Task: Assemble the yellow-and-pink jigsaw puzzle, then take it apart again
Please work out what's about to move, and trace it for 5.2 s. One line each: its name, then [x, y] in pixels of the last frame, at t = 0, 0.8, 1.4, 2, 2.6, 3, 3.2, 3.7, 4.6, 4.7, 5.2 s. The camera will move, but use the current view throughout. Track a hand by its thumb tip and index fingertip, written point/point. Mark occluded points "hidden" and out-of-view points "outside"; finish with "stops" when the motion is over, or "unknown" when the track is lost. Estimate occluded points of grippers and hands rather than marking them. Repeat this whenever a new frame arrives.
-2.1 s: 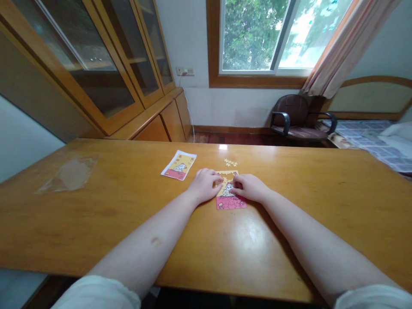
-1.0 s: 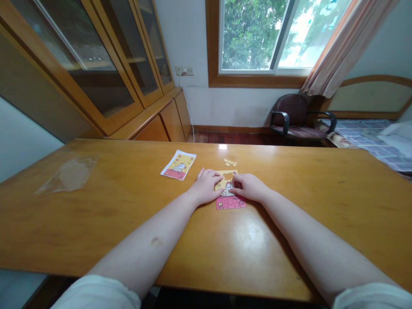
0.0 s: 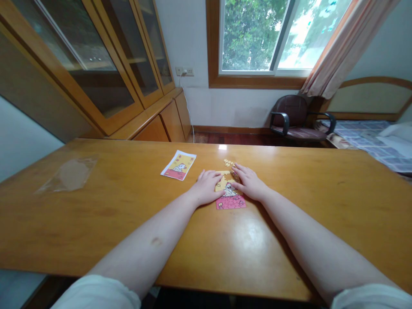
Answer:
small yellow puzzle piece: hidden hidden hidden [252, 182] [252, 181] [249, 182] [238, 189] [237, 184] stops
left hand: [225, 192]/[225, 178] [225, 193]/[225, 177] [226, 197]/[227, 179] [227, 198]/[228, 178] [227, 198]/[229, 179] [227, 198]/[229, 179] [227, 198]/[229, 179] [227, 198]/[229, 179] [227, 197]/[230, 179] [228, 199]/[231, 180] [230, 201]/[232, 181]
right hand: [231, 183]/[231, 167] [230, 167]/[232, 158] [253, 176]/[246, 171] [254, 183]/[253, 184] [255, 184]/[254, 184] [252, 183]/[251, 184] [241, 189]/[240, 190] [239, 187]/[237, 192] [241, 183]/[236, 182] stops

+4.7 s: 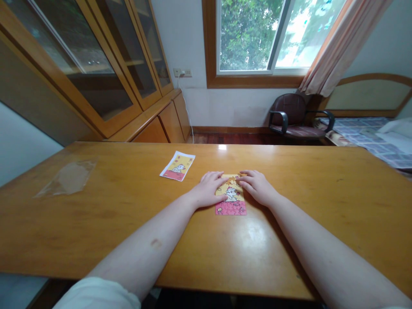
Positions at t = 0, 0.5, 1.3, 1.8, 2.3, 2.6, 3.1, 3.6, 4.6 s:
left hand: [227, 198]/[230, 180] [229, 200]/[230, 181] [229, 200]/[232, 183] [228, 200]/[232, 184] [229, 200]/[230, 182] [228, 200]/[231, 183] [228, 201]/[233, 188] stops

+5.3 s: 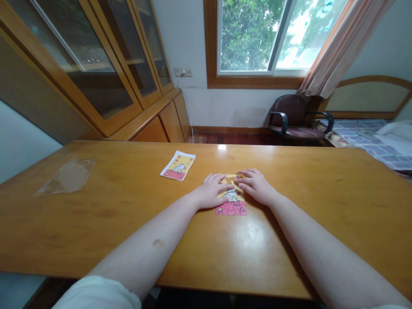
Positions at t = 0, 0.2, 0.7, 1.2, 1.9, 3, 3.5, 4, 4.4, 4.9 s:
small yellow puzzle piece: hidden hidden [247, 179] [247, 179] [237, 182] [229, 184] [229, 183] [230, 183] [230, 183] hidden
left hand: [228, 200]/[234, 188] [229, 200]/[235, 187] [228, 196]/[232, 183] [227, 195]/[229, 180] [227, 195]/[229, 180] unknown
right hand: [239, 184]/[234, 182] [237, 186]/[233, 183] [254, 175]/[251, 175] [247, 180]/[247, 180] [240, 183]/[240, 182] [233, 193]/[230, 186] [233, 191]/[230, 184] [234, 188]/[232, 180] [234, 190]/[231, 181] [248, 177]/[246, 177]

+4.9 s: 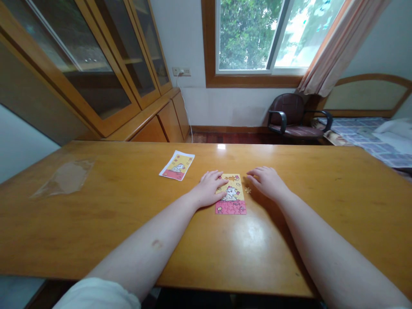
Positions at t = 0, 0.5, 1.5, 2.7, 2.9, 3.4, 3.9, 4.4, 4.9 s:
small yellow puzzle piece: [248, 190] [247, 189] [237, 184] [234, 184] [235, 184] hidden hidden hidden hidden
small yellow puzzle piece: hidden hidden hidden hidden hidden [256, 185] [256, 184] [252, 183] [239, 184]
left hand: [226, 194]/[228, 182] [227, 197]/[229, 182] [228, 203]/[232, 186] stops
right hand: [247, 177]/[246, 177] [247, 190]/[247, 190] [239, 183]/[240, 182] [236, 187]/[234, 185] [240, 184]/[236, 184] [257, 184]/[257, 185] [258, 185]/[254, 183] [255, 184]/[255, 184] [241, 186]/[241, 186]

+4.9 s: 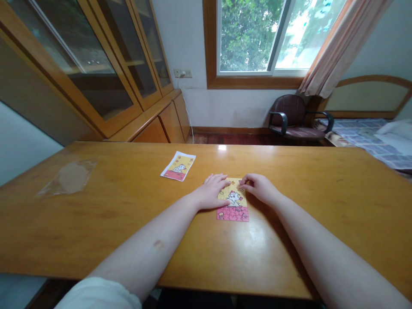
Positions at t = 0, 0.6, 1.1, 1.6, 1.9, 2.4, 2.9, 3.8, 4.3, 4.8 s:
yellow-and-pink jigsaw puzzle: [232, 198] [232, 198] [232, 198] [232, 198] [232, 198] [232, 198] [231, 192] [228, 184] stops
small yellow puzzle piece: [240, 185] [234, 185] [230, 184] [231, 183] [230, 183] hidden hidden hidden hidden hidden
left hand: [230, 204]/[231, 185] [229, 201]/[228, 181] [229, 200]/[229, 181] [229, 199]/[229, 183] [228, 194]/[227, 185] [229, 196]/[229, 184] [232, 200]/[227, 176] [228, 192]/[227, 177] [230, 196]/[228, 177] [228, 193]/[230, 178]
right hand: [242, 186]/[242, 186] [237, 191]/[234, 192] [233, 195]/[231, 188] [234, 193]/[232, 184] [234, 193]/[232, 184] [232, 196]/[232, 186] [230, 203]/[231, 178] [231, 196]/[228, 178] [228, 201]/[229, 177] [227, 199]/[228, 177]

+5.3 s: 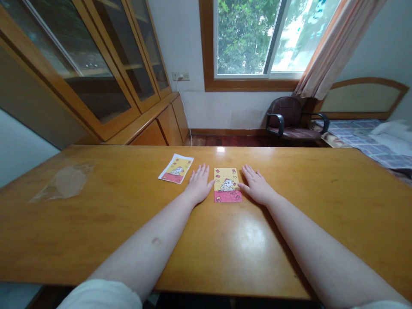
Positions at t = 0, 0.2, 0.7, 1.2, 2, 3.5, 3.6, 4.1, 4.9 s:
left hand: [214, 180]/[210, 166] [213, 179]/[209, 166] [212, 179]/[210, 168] [212, 178]/[210, 167] [216, 171]/[210, 166] [230, 184]/[225, 171] [229, 184]/[225, 171] [229, 183]/[225, 169] [231, 180]/[231, 170]
right hand: [237, 183]/[242, 166] [238, 181]/[242, 168] [241, 180]/[243, 168] [241, 179]/[243, 168] [236, 174]/[239, 167] [234, 177]/[231, 172] [234, 177]/[230, 172] [232, 176]/[229, 174] [232, 174]/[226, 170]

